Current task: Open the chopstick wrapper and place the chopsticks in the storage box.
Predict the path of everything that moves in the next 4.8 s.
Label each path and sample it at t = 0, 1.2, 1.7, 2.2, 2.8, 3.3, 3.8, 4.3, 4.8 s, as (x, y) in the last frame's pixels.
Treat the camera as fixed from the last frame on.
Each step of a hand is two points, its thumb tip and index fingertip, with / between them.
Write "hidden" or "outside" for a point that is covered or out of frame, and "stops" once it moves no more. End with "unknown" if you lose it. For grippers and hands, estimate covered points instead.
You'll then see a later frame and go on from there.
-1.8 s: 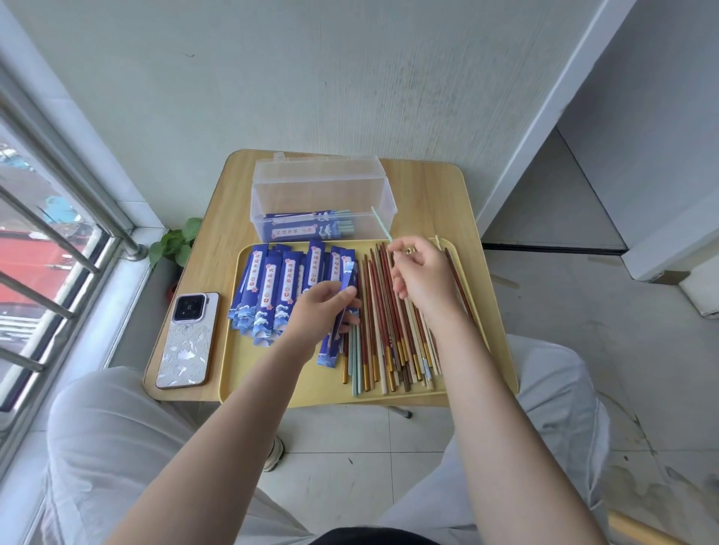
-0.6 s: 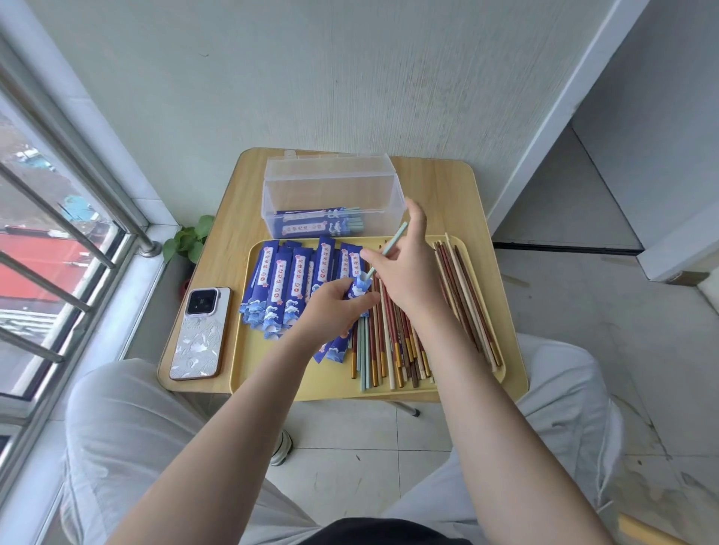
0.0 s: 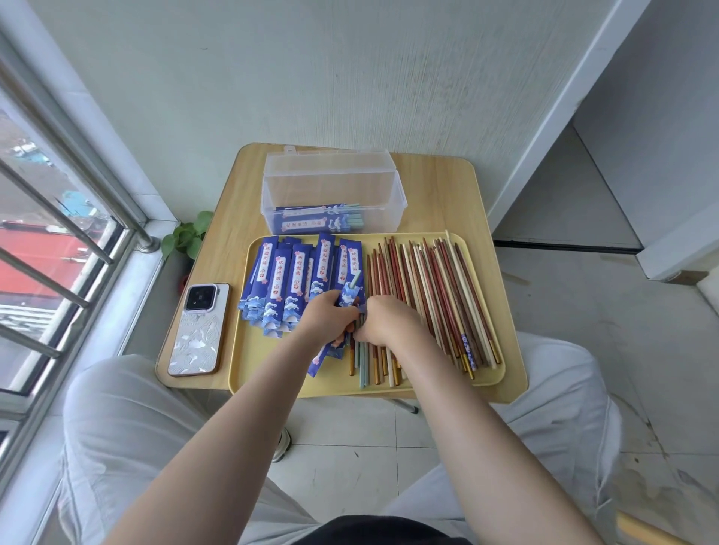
blue paper chopstick wrapper: (333, 330) (333, 330) (333, 327) (337, 318) (332, 250) (328, 256) (331, 191) (311, 202) (313, 213)
pale green chopstick: (339, 314) (339, 311) (337, 317) (343, 304) (345, 237) (339, 242) (340, 185) (321, 198) hidden
pale green chopstick: (363, 343) (389, 259) (400, 243) (347, 303) (347, 236) (341, 238) (340, 184) (321, 196) hidden
left hand: (351, 311)/(348, 315) (358, 301)/(347, 309) (358, 307)/(363, 309) (364, 289)/(357, 298) (372, 224)/(349, 229) (355, 221)/(350, 234) (312, 208)/(306, 190) (313, 225)/(306, 198) (347, 286)/(338, 270)
right hand: (358, 331)/(370, 320) (394, 251)/(388, 253) (433, 210)/(416, 225) (370, 251)/(365, 251) (378, 206)/(379, 206) (372, 208)/(369, 205) (385, 174)/(383, 171) (349, 183)/(353, 187) (383, 244)/(374, 240)

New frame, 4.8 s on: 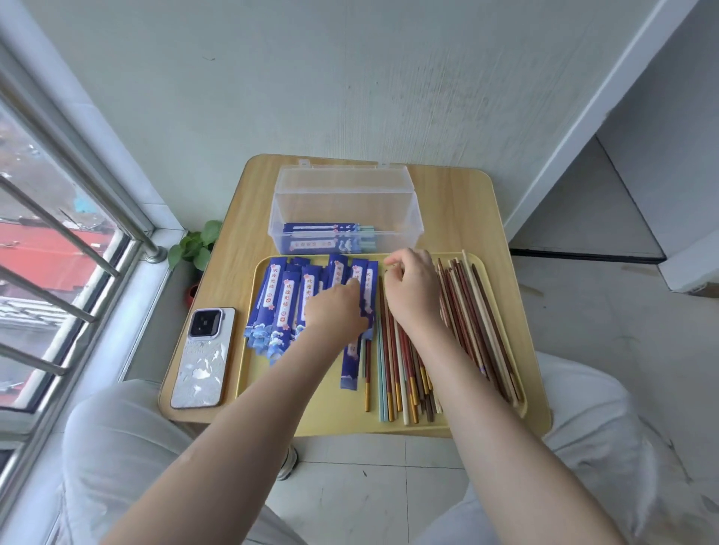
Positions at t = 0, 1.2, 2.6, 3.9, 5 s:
blue paper chopstick wrapper: (354, 343) (347, 336) (356, 354) (354, 365) (343, 374)
pale green chopstick: (383, 357) (383, 357) (408, 294) (434, 276) (349, 353)
left hand: (359, 312)/(350, 294) (355, 309)/(362, 320) (372, 324)/(374, 331) (386, 330)/(383, 336) (366, 339)/(356, 345)
right hand: (398, 270)/(389, 265) (394, 316)/(393, 326) (419, 294)/(404, 283) (445, 269)/(487, 227) (390, 332)/(390, 343)

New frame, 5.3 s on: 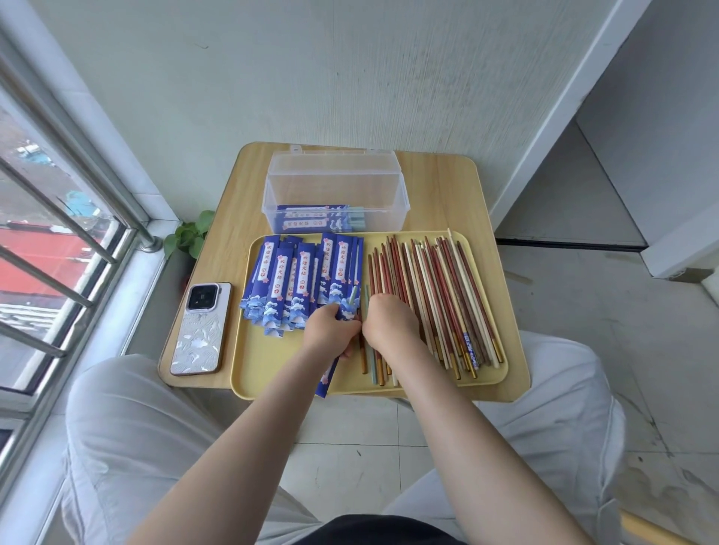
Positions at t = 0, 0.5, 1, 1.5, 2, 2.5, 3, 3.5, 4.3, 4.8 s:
blue paper chopstick wrapper: (338, 342) (334, 346) (343, 330) (335, 315) (335, 328) (341, 299) (349, 196) (311, 199) (313, 211) (313, 211)
blue paper chopstick wrapper: hidden hidden hidden hidden hidden hidden (359, 273) (359, 273) (360, 268) (355, 249)
pale green chopstick: (343, 326) (339, 330) (342, 313) (330, 300) (342, 314) (347, 288) (360, 194) (321, 195) hidden hidden
pale green chopstick: (371, 331) (370, 333) (380, 289) (379, 249) (413, 253) (351, 289) (361, 195) (321, 194) hidden hidden
left hand: (356, 322)/(349, 325) (352, 322)/(343, 325) (364, 279)/(366, 294) (348, 261)/(349, 274) (367, 301)/(362, 305) (378, 270)/(357, 282) (354, 220)/(326, 188) (321, 236)/(303, 201) (335, 281)/(336, 279) (341, 256)/(345, 266)
right hand: (374, 319)/(376, 315) (370, 320)/(375, 315) (373, 280)/(372, 279) (402, 244)/(398, 247) (444, 230)/(430, 236) (374, 246)/(368, 236) (411, 190)/(411, 187) (359, 184)/(354, 187) (342, 289)/(360, 296) (366, 274)/(370, 280)

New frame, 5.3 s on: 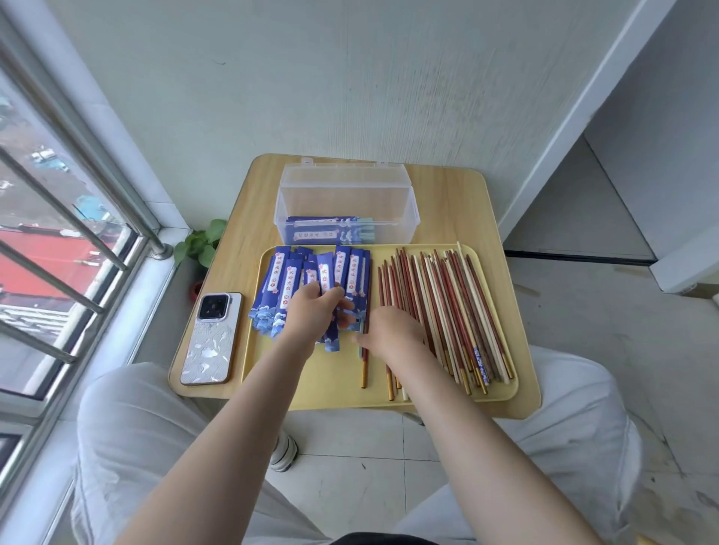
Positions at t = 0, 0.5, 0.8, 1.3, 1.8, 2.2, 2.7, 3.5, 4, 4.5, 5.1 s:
blue paper chopstick wrapper: (328, 301) (325, 310) (331, 297) (289, 291) (304, 278) (358, 283) (361, 322) (396, 329) (373, 333) (368, 329) (368, 329)
pale green chopstick: (363, 321) (377, 303) (412, 252) (393, 273) (381, 261) (383, 276) (381, 301) (399, 312) (380, 317) (369, 312) (366, 313)
left hand: (339, 291)/(337, 298) (334, 290)/(343, 294) (330, 266)/(346, 292) (286, 255)/(306, 279) (315, 262)/(336, 264) (370, 275)/(396, 297) (407, 298)/(390, 299) (421, 295)/(411, 312) (399, 301)/(383, 318) (385, 292)/(377, 311) (374, 289)/(377, 311)
right hand: (358, 332)/(373, 330) (373, 314)/(384, 322) (427, 254)/(423, 257) (428, 251)/(422, 259) (407, 252)/(404, 256) (411, 266)/(409, 263) (403, 274)/(400, 256) (467, 304)/(458, 315) (415, 322)/(430, 312) (429, 319)/(444, 300) (391, 318)/(397, 308)

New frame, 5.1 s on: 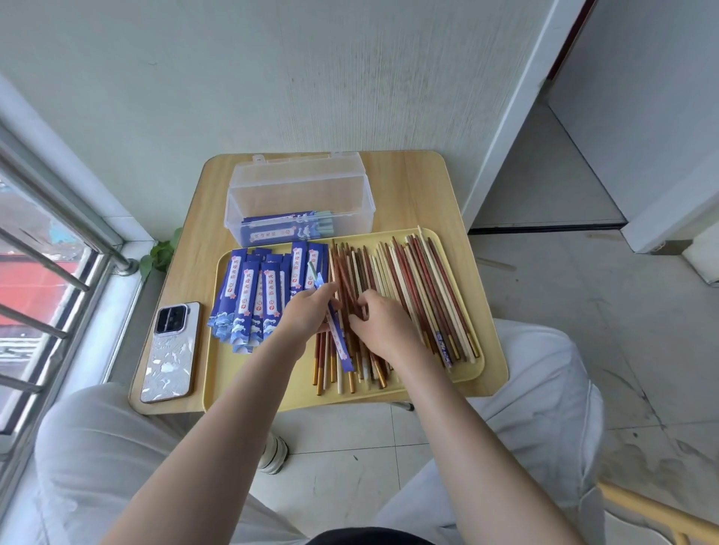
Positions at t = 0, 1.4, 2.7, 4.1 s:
blue paper chopstick wrapper: (334, 324) (331, 327) (332, 334) (306, 324)
pale green chopstick: (328, 308) (323, 310) (324, 319) (311, 313)
pale green chopstick: hidden hidden (363, 265) (364, 241)
left hand: (333, 283)/(340, 305) (325, 285)/(333, 307) (333, 294)/(334, 318) (332, 307)/(330, 308)
right hand: (353, 311)/(360, 300) (366, 309)/(361, 298) (369, 263)/(362, 263) (382, 217)/(397, 193)

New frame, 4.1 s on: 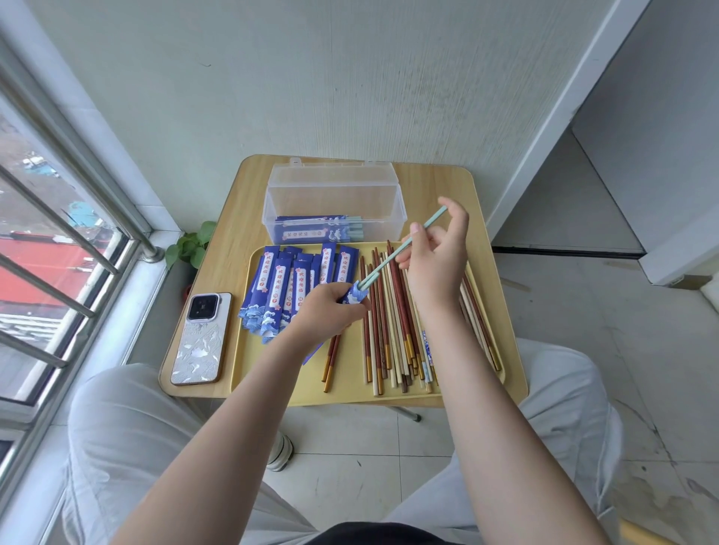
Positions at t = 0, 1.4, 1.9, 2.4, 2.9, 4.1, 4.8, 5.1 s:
blue paper chopstick wrapper: (333, 324) (312, 223) stops
blue paper chopstick wrapper: (345, 273) (345, 273) (341, 276) (343, 277) (337, 249) (350, 301) (326, 344) (318, 360)
pale green chopstick: (402, 247) (327, 216) hidden hidden hidden hidden hidden hidden
left hand: (362, 308)/(359, 310) (313, 239)/(300, 207) (313, 278)/(310, 286) (316, 278)/(314, 282) (346, 258)/(351, 268) (359, 311)/(350, 300) (340, 336)/(331, 343) (338, 338)/(336, 348)
right hand: (420, 226)/(437, 205) (364, 194)/(361, 199) (336, 291)/(347, 302) (346, 282)/(354, 300) (347, 281)/(358, 285) (348, 294)/(360, 288) (363, 330)/(369, 325) (365, 330)/(367, 325)

